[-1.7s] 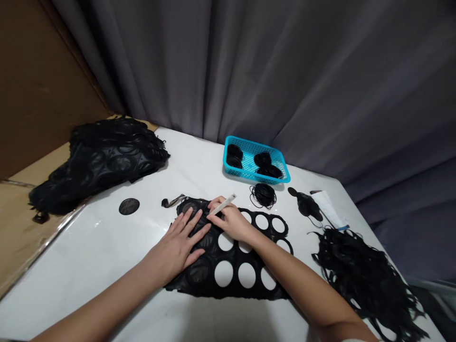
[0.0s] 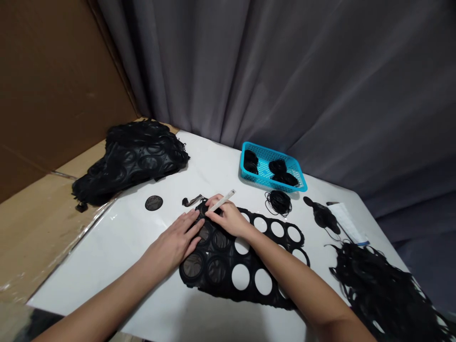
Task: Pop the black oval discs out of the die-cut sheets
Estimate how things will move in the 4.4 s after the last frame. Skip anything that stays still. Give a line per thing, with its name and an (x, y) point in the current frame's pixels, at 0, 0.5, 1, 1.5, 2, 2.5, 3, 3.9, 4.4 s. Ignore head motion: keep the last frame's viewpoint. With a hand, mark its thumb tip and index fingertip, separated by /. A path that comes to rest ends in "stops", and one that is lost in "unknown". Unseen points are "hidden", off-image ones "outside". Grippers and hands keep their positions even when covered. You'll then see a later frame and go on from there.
white pick tool: (221, 201) (221, 197) (218, 236) (216, 229) (217, 220) (242, 235) (239, 232) (250, 225) (240, 235)
black die-cut sheet: (244, 258) (244, 258) (252, 249) stops
black oval disc: (211, 200) (211, 197) (209, 201) (207, 206) (205, 211) hidden hidden (225, 229) hidden
left hand: (200, 237)/(205, 222) (200, 236)/(205, 221) (197, 270)/(200, 248) (197, 274)/(200, 251) (195, 272)/(199, 250) (213, 271)/(221, 250) (210, 274)/(221, 253) (213, 274)/(220, 252) (213, 273)/(222, 252)
right hand: (206, 212)/(209, 216) (217, 198)/(213, 202) (204, 233)/(199, 237) (199, 239)/(202, 246) (213, 215)/(206, 218) (226, 242)/(227, 251) (223, 243)/(228, 249) (234, 229)/(235, 236) (225, 244)/(229, 249)

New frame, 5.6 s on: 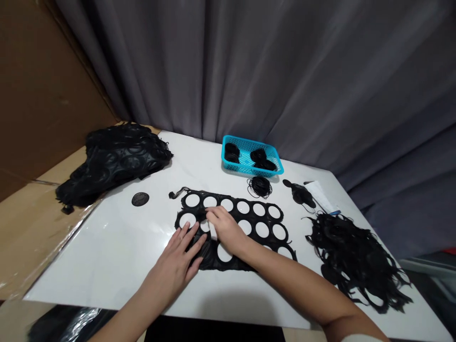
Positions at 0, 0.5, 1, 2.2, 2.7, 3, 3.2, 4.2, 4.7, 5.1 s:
white pick tool: (212, 229) hidden hidden (217, 258) (212, 223) (198, 241) (197, 241) (387, 238) outside (320, 262)
black oval disc: (205, 252) (205, 252) (205, 252) (201, 253) (191, 231) (214, 228) (233, 226) (321, 216) hidden hidden
black oval disc: hidden hidden (181, 249) (181, 249) (181, 249) (178, 253) (177, 253) (320, 216) hidden hidden
left hand: (200, 255)/(207, 238) (198, 242)/(203, 226) (188, 214)/(194, 200) (195, 289)/(206, 268) (188, 289)/(196, 268) (180, 290)/(186, 266) (179, 291)/(186, 268) (173, 283)/(181, 270) (242, 259)/(253, 253) (267, 269)/(285, 258)

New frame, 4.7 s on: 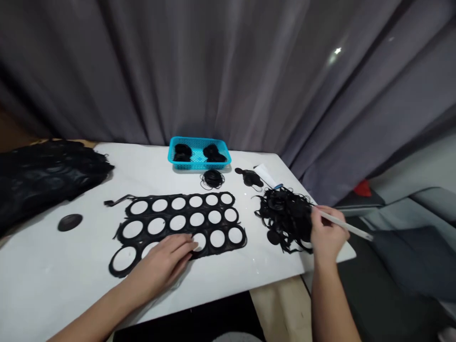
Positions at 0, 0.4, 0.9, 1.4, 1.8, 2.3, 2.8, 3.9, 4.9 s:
white pick tool: (343, 225) (259, 235) (255, 236) (251, 246) (258, 234) (249, 254) (286, 208) (245, 216) (242, 195)
left hand: (187, 255)/(199, 246) (222, 257)/(235, 242) (221, 257)/(235, 242) (219, 256)/(235, 244) (219, 256)/(234, 245) (219, 256)/(235, 244) (222, 258)/(235, 245) (227, 241)/(230, 223) (225, 229)/(228, 213)
right hand: (311, 208)/(309, 213) (241, 234)/(242, 238) (240, 239)/(243, 243) (238, 242)/(237, 245) (240, 239)/(244, 243) (238, 244)/(234, 247) (270, 202)/(266, 204) (233, 219)/(232, 223) (228, 200)/(229, 202)

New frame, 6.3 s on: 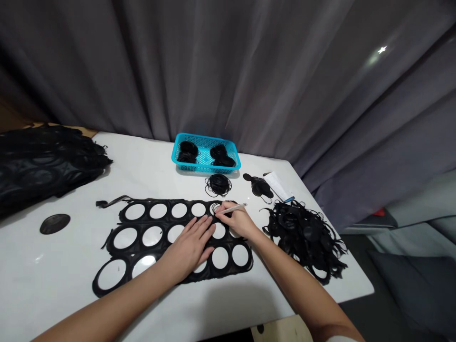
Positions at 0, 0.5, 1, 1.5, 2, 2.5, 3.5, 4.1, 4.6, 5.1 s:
white pick tool: (232, 209) (231, 212) (232, 212) (233, 205) (239, 229) (238, 234) (246, 261) (242, 280) (247, 264) (263, 232)
thin black ring: hidden hidden hidden hidden hidden hidden (220, 259) (222, 260) (221, 260) (241, 233)
left hand: (212, 245)/(218, 227) (212, 245)/(218, 227) (212, 245)/(218, 227) (212, 245)/(217, 227) (208, 265)/(218, 246) (206, 265)/(219, 245) (205, 293)/(220, 273) (205, 293)/(222, 275) stops
right hand: (216, 214)/(218, 217) (217, 214)/(217, 217) (217, 214)/(217, 217) (230, 201)/(228, 204) (222, 235)/(223, 238) (221, 239)/(220, 242) (228, 267)/(228, 273) (223, 274)/(224, 281) (225, 268)/(228, 276) (251, 229)/(247, 233)

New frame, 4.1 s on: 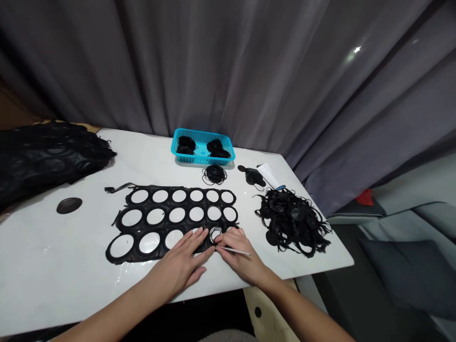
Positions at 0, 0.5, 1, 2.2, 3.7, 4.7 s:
white pick tool: (234, 251) (238, 238) (252, 212) (231, 214) (216, 241) (211, 212)
thin black ring: (216, 236) (215, 235) (233, 213) (210, 226) hidden hidden
left hand: (202, 263)/(216, 248) (201, 263)/(215, 249) (201, 263)/(215, 250) (208, 233)/(213, 210) (183, 273)/(198, 253) (189, 247)/(195, 227)
right hand: (218, 247)/(218, 251) (219, 241)/(222, 247) (242, 209)/(239, 213) (215, 224)/(223, 223) (198, 247)/(201, 252) (196, 220)/(200, 224)

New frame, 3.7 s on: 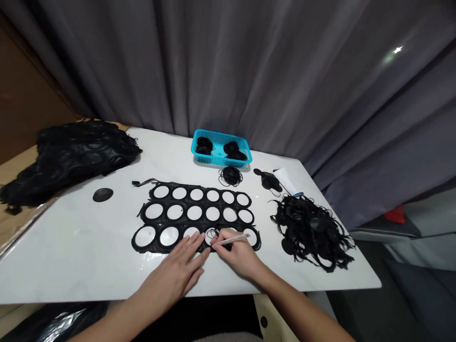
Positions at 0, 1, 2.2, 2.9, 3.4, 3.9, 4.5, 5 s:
white pick tool: (232, 240) (228, 211) (245, 181) (226, 192) (222, 196) (233, 184) (218, 206) (208, 192)
thin black ring: hidden hidden hidden (210, 194) (213, 190) (211, 202) (202, 216) hidden
left hand: (198, 267)/(213, 249) (204, 243)/(211, 224) (202, 243)/(211, 226) (207, 223)/(211, 206) (206, 223)/(210, 207) (210, 207)/(212, 184) (197, 204)/(206, 188) (188, 221)/(194, 207)
right hand: (214, 244)/(217, 249) (213, 218)/(216, 222) (234, 181)/(234, 187) (212, 198)/(216, 201) (221, 190)/(220, 194) (215, 196)/(223, 198) (207, 218)/(213, 215) (195, 198)/(196, 200)

